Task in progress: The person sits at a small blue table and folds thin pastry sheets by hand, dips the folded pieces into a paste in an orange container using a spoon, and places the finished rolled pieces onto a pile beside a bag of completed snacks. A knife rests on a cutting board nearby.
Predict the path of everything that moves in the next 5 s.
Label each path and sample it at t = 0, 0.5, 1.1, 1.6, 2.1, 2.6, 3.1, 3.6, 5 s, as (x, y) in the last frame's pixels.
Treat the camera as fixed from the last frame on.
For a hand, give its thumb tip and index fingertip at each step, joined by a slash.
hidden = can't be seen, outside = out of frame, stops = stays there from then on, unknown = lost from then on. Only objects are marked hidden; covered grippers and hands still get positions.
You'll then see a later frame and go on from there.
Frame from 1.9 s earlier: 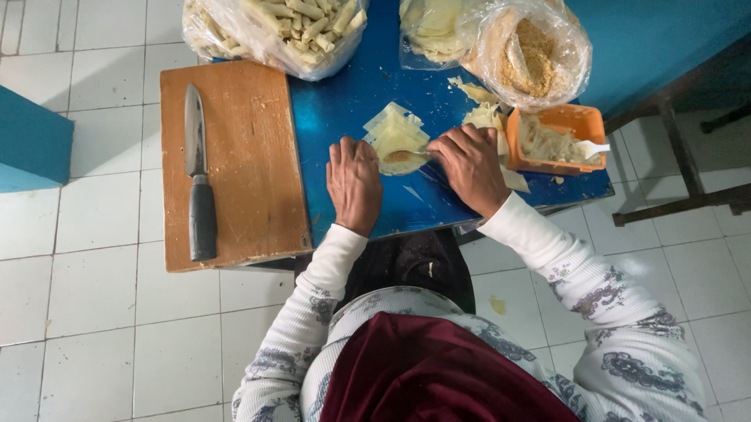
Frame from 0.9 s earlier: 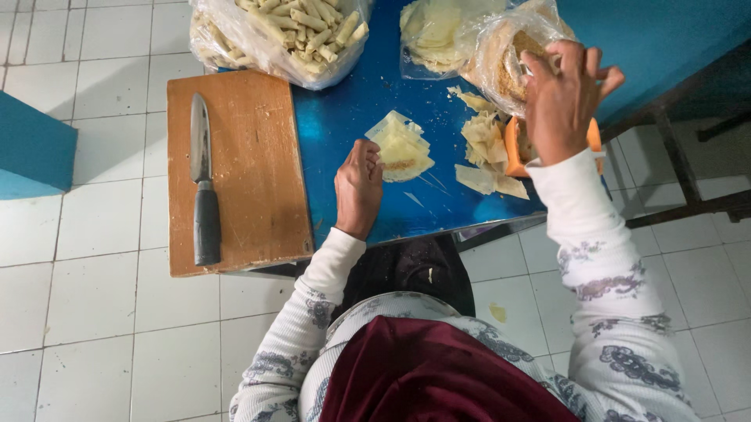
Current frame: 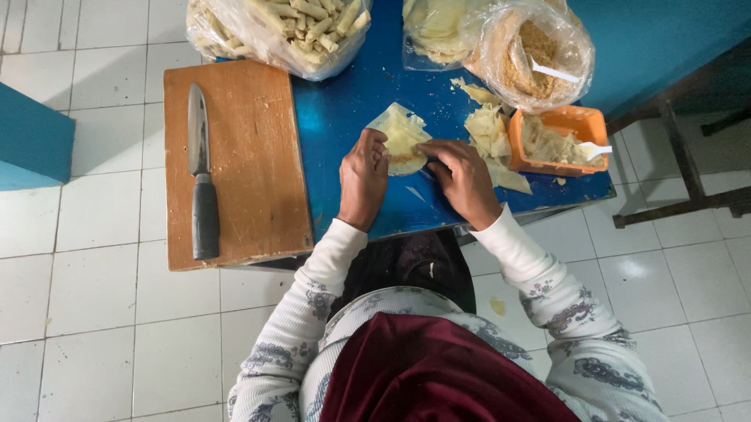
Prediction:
thin pastry sheet: (401, 143) (402, 144) (401, 144) (401, 138) (401, 133) (402, 131) (401, 133) (402, 135) (412, 65)
left hand: (387, 156)/(382, 140) (385, 155)/(382, 140) (388, 155)/(386, 139) (405, 180)/(397, 151) (391, 150)/(394, 147) (398, 154)/(397, 148) (394, 144)/(394, 142) (396, 150)/(396, 142) (411, 178)/(407, 147)
right hand: (434, 165)/(422, 146) (438, 162)/(433, 143) (426, 158)/(421, 149) (425, 162)/(416, 153) (417, 151)/(411, 144) (411, 160)/(409, 149) (410, 148)/(408, 140) (416, 153)/(407, 141) (413, 59)/(412, 37)

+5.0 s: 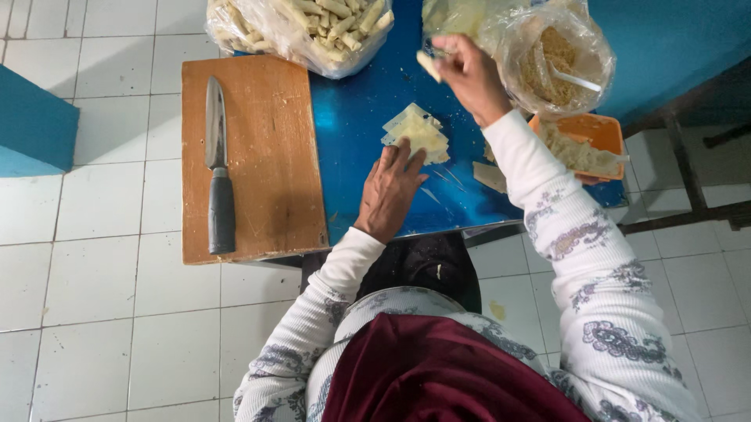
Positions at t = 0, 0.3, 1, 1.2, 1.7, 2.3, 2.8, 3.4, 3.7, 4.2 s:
left hand: (423, 179)/(421, 148) (423, 179)/(422, 148) (458, 201)/(464, 171) (499, 224)/(511, 184) (506, 220)/(511, 187) (510, 218)/(512, 185) (495, 204)/(509, 184) (395, 159)/(377, 145) (382, 155)/(378, 143) (388, 150)/(385, 145)
right hand: (430, 60)/(430, 38) (415, 2)/(411, 5) (536, 228)/(536, 186) (520, 229)/(529, 185) (528, 236)/(526, 180) (554, 236)/(542, 200) (530, 172)/(535, 171) (568, 98)/(578, 76) (578, 91)/(583, 82) (602, 102)/(605, 106)

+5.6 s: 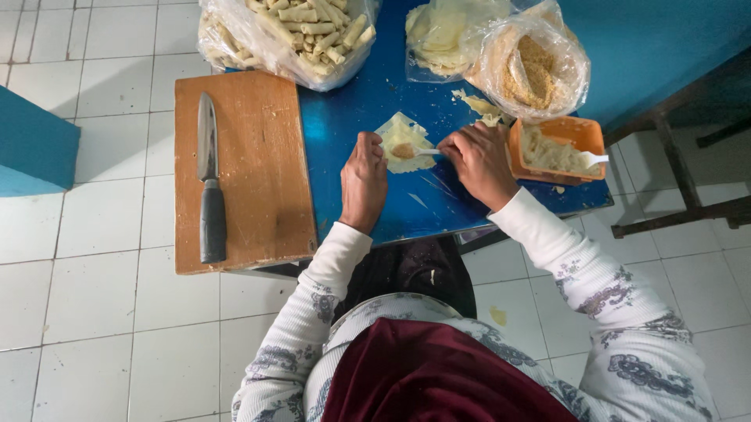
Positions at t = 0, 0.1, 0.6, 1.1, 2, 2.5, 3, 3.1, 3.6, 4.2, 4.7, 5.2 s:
white plastic spoon: (420, 151) (420, 152) (435, 153) (537, 79) (540, 99) stops
left hand: (383, 156)/(377, 141) (385, 157)/(379, 140) (385, 156)/(385, 139) (387, 157)/(387, 138) (401, 173)/(395, 144) (403, 177)/(400, 154) (387, 148)/(394, 143) (388, 148)/(397, 144) (394, 143)/(394, 142) (391, 142)/(392, 140) (388, 157)/(399, 139) (391, 155)/(396, 140)
right hand: (442, 150)/(445, 150) (442, 151)/(444, 150) (461, 151)/(459, 151) (562, 86)/(562, 88) (435, 157)/(422, 147) (421, 157)/(416, 153) (415, 147)/(411, 143) (413, 153)/(409, 146) (408, 154)/(410, 145) (410, 150)/(409, 140) stops

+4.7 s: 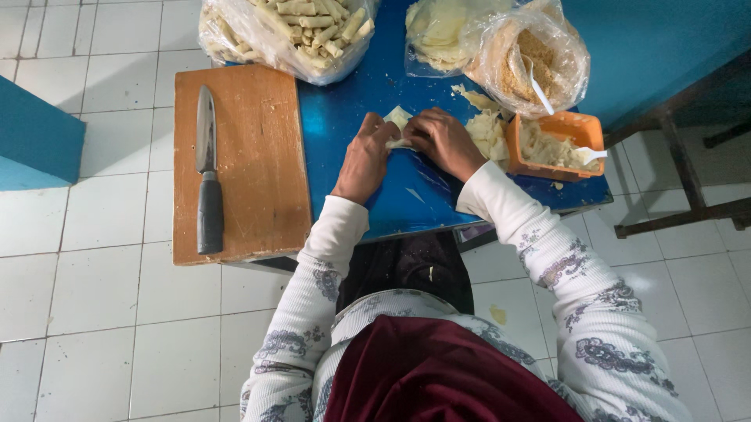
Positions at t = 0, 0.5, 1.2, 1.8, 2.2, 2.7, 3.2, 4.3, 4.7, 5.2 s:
white plastic spoon: (541, 94) (541, 94) (541, 94) (541, 94) (541, 94) (541, 94) hidden (557, 92) (543, 92) (553, 85)
thin pastry sheet: (399, 134) (398, 138) (400, 137) (398, 123) (395, 124) (407, 79) hidden hidden hidden hidden
thin pastry sheet: hidden hidden hidden hidden hidden (404, 133) (404, 133) (416, 135) (414, 161) (399, 169)
left hand: (387, 152)/(398, 134) (390, 150)/(395, 135) (393, 144)/(395, 131) (396, 168)/(395, 142) (399, 172)/(397, 142) (398, 172)/(397, 143) (393, 158)/(396, 136) (404, 118)/(399, 117) (402, 151)/(394, 148) (378, 174)/(370, 156)
right hand: (406, 140)/(410, 133) (407, 140)/(412, 135) (413, 139)/(409, 133) (418, 128)/(395, 104) (405, 128)/(391, 108) (408, 69)/(404, 60) outside (578, 107)/(580, 107) (561, 100)/(559, 94) (577, 103)/(572, 96)

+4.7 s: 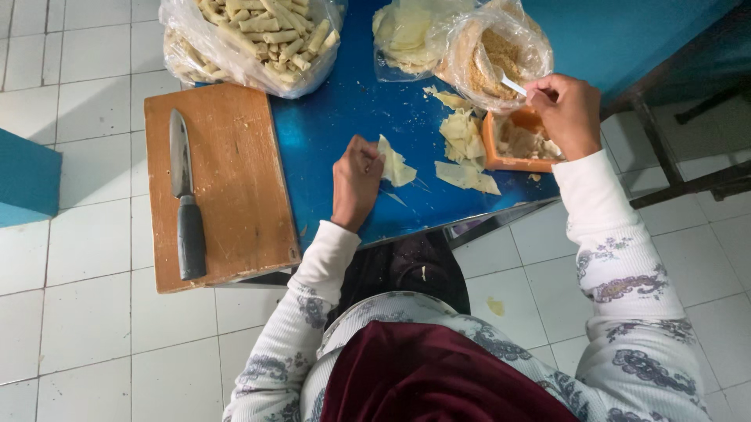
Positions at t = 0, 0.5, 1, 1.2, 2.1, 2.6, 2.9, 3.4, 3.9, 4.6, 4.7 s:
white plastic spoon: (514, 86) (523, 79) (405, 170) (401, 176) (416, 148) (475, 115) (515, 92) stops
thin pastry sheet: (394, 165) (380, 174) stops
left hand: (382, 156)/(374, 154) (360, 181)/(350, 164) (360, 193)/(347, 173) (358, 192)/(348, 179) (356, 189)/(354, 189) (359, 186)/(358, 189) (360, 188)/(359, 190) (366, 182)/(364, 182) (386, 204)/(373, 180) (369, 171)/(371, 172) (371, 173)/(373, 172)
right hand: (532, 92)/(530, 86) (547, 94)/(542, 88) (437, 174)/(432, 168) (427, 174)/(426, 169) (459, 148)/(457, 146) (505, 106)/(496, 93) (413, 176)/(415, 166) (405, 175)/(400, 169) (402, 187)/(397, 178) (393, 171)/(390, 166) (396, 175)/(389, 169)

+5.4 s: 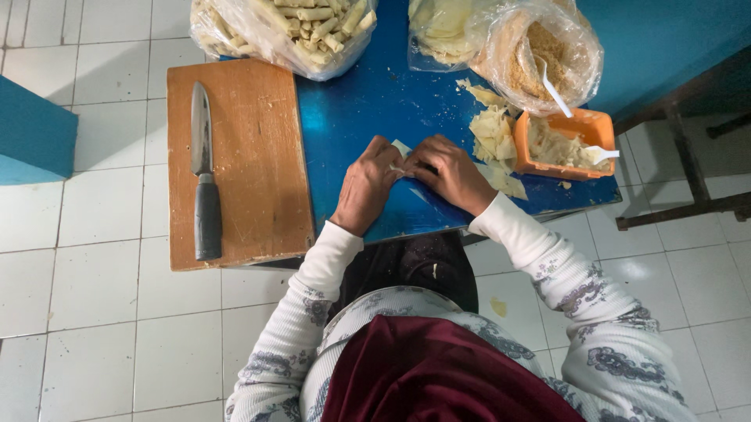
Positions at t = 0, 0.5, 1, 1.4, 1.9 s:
thin pastry sheet: (400, 168) (399, 168) (396, 164) (400, 159) (395, 151)
right hand: (408, 172)/(412, 164) (409, 169)/(410, 160) (406, 167)/(407, 156) (412, 164)/(409, 149) (418, 157)/(401, 140)

